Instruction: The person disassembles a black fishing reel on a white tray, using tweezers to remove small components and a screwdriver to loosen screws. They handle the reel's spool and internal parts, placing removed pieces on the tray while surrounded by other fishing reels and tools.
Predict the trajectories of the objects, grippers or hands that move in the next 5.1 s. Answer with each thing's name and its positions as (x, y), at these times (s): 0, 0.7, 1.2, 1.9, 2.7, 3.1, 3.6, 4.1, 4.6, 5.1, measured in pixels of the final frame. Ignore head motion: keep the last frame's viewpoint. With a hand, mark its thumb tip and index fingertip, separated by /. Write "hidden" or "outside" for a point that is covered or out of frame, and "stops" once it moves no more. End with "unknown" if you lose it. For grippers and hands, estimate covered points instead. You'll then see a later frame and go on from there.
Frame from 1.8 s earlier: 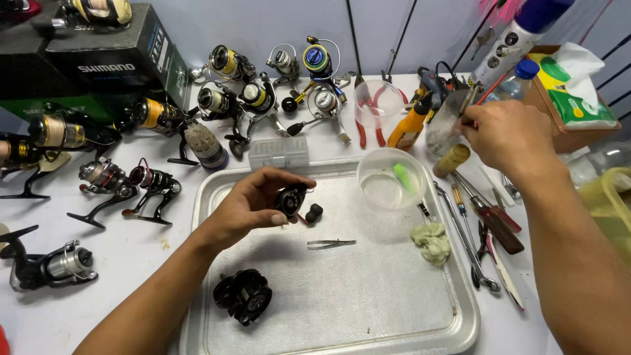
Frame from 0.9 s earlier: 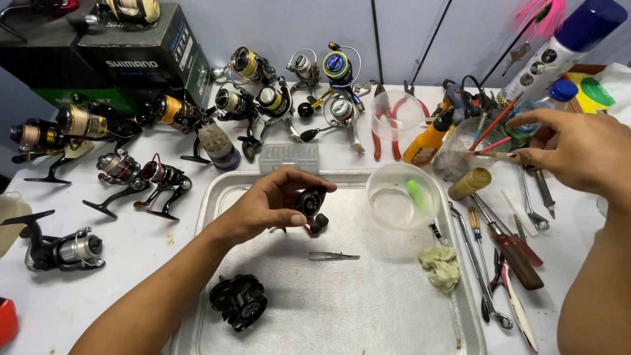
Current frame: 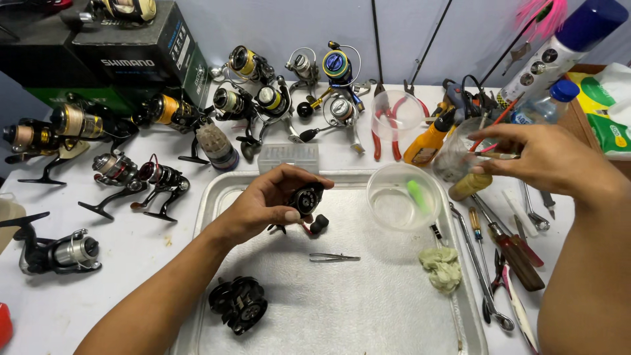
yellow-handled paintbrush: (498, 156) (532, 136) (421, 216) (407, 228) (393, 200) (398, 196) (410, 182) (405, 178) (415, 178) (418, 166)
black reel side cover: (307, 198) (290, 208) (278, 223) (277, 221) (282, 211) (281, 210) (279, 205) (266, 203) (263, 199) (262, 210)
left hand: (299, 217)/(313, 182) (279, 227)/(298, 187) (261, 239)/(291, 200) (261, 239)/(293, 201) (276, 233)/(294, 192) (281, 233)/(286, 190) (286, 223)/(293, 190) (287, 201)/(297, 199) (290, 201)/(292, 198) (289, 215)/(296, 202)
right hand: (475, 169)/(477, 141) (595, 117)/(570, 100) (415, 211)/(403, 212) (407, 222)/(393, 220) (357, 203)/(341, 209) (367, 194)/(350, 202) (381, 177)/(366, 189) (368, 177)/(352, 186) (377, 175)/(359, 182) (391, 164)/(371, 186)

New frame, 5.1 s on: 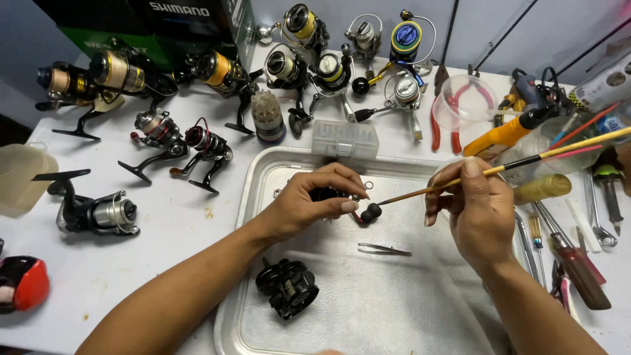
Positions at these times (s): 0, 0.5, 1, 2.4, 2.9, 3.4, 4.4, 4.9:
yellow-handled paintbrush: (508, 167) (556, 156) (626, 152) (503, 178) (496, 185) (494, 182) (478, 214) (476, 219)
black reel side cover: (323, 195) hidden hidden (344, 202) (347, 208) (346, 206) (350, 219) (349, 221)
left hand: (353, 205)/(361, 191) (385, 193)/(384, 185) (389, 182)/(388, 188) (327, 232)/(370, 175) (331, 237)/(371, 176) (331, 232)/(368, 174) (335, 244)/(378, 188) (333, 243)/(377, 187)
right hand: (474, 161)/(442, 181) (524, 140)/(487, 162) (591, 134)/(537, 155) (474, 173)/(442, 190) (463, 177)/(432, 196) (462, 176)/(430, 195) (431, 211)/(405, 217) (430, 214)/(404, 218)

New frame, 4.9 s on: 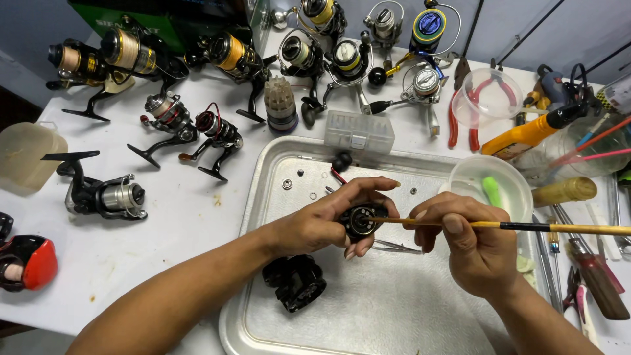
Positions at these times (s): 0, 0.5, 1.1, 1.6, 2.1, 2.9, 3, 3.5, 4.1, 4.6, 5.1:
yellow-handled paintbrush: (501, 226) (531, 177) (502, 226) (505, 213) (533, 177) (534, 177) (534, 178) (536, 176) (535, 172) (602, 163) outside
black reel side cover: (363, 220) (360, 222) (365, 229) (367, 230) (370, 206) (370, 210) (370, 211) (370, 211) (378, 213) (400, 188) (419, 179)
left hand: (345, 242)/(394, 186) (333, 243)/(391, 180) (344, 246)/(395, 190) (344, 249)/(396, 192) (369, 230)/(390, 173) (370, 227)/(391, 181) (370, 230)/(390, 186) (364, 233)/(381, 202) (371, 239)/(396, 207) (401, 208)/(407, 173) (416, 181)/(412, 169)
right hand: (451, 218)/(422, 220) (509, 169)/(472, 184) (454, 220)/(425, 226) (456, 212)/(427, 221) (524, 161)/(470, 170) (516, 163)/(467, 170) (516, 162)/(468, 170) (522, 162)/(470, 168) (528, 158)/(475, 166) (578, 144)/(523, 151) (600, 145)/(539, 152)

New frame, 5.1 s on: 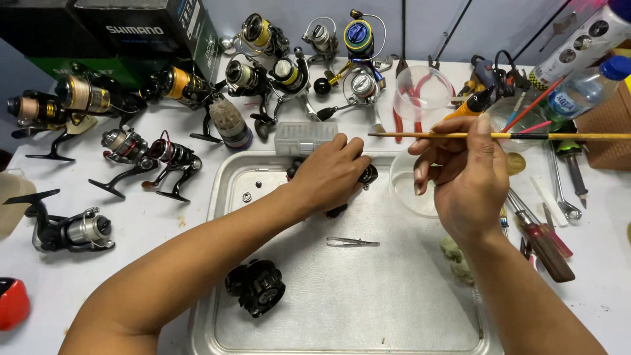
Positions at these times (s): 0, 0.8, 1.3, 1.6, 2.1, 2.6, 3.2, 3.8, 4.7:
yellow-handled paintbrush: (508, 136) (404, 160) (378, 205) (428, 164) stops
black baitcasting reel body: (255, 287) (255, 287) (255, 287) (255, 287) (255, 287) (255, 287) (265, 279) (303, 225) (300, 231)
left hand: (364, 176)/(360, 166) (289, 214)/(274, 219) (274, 258)/(273, 244) (271, 265)/(273, 247) (267, 271)/(273, 250) (237, 315)/(272, 244) (254, 308)/(277, 262) (321, 256)/(314, 204) (322, 249)/(310, 210)
right hand: (484, 120)/(441, 134) (393, 195)/(416, 219) (386, 243)/(417, 244) (421, 208)/(445, 216) (441, 193)/(465, 193) (426, 184)/(448, 181) (327, 253)/(337, 249) (336, 235)/(337, 226) (326, 235)/(327, 232)

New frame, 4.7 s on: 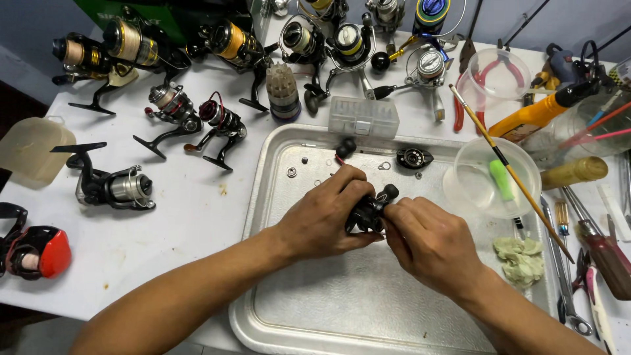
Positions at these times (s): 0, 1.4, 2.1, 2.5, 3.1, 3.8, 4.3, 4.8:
black baitcasting reel body: (364, 214) (352, 211) (346, 247) (351, 261) stops
reel spool with white line: hidden (409, 192) (430, 196) (422, 208) (421, 180) (424, 194) (404, 196) (400, 195)
left hand: (378, 234)/(370, 193) (367, 234)/(363, 185) (355, 285)/(366, 225) (363, 249)/(359, 204) (417, 205)/(421, 171) (423, 221)/(420, 186) (398, 210)/(412, 180) (389, 206)/(393, 173)
right hand: (386, 220)/(387, 217) (426, 196)/(423, 199) (459, 201)/(447, 203) (450, 210)/(441, 215) (419, 209)/(418, 163) (395, 230)/(405, 168) (440, 223)/(430, 227) (410, 230)/(412, 231)

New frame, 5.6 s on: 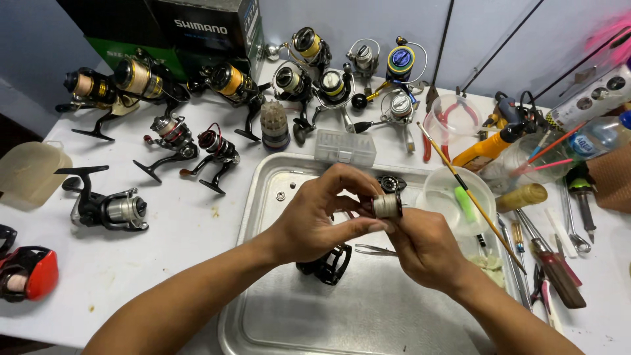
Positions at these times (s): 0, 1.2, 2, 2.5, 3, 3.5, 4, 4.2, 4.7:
reel spool with white line: (385, 205) (380, 213) (373, 218) (374, 229) (383, 219) (386, 229) (390, 235) (387, 232) (376, 218)
left hand: (380, 234)/(375, 201) (375, 222)/(372, 191) (377, 222)/(375, 203) (387, 235)/(386, 206) (385, 235)/(385, 203) (387, 235)/(396, 204) (391, 240)/(390, 217) (388, 236)/(387, 214) (378, 216)/(376, 205)
right hand: (385, 228)/(372, 219) (398, 224)/(396, 211) (388, 237)/(387, 216) (365, 245)/(380, 215) (390, 232)/(387, 210) (391, 233)/(383, 213) (399, 226)/(357, 227) (402, 227)/(376, 206) (385, 226)/(394, 210)

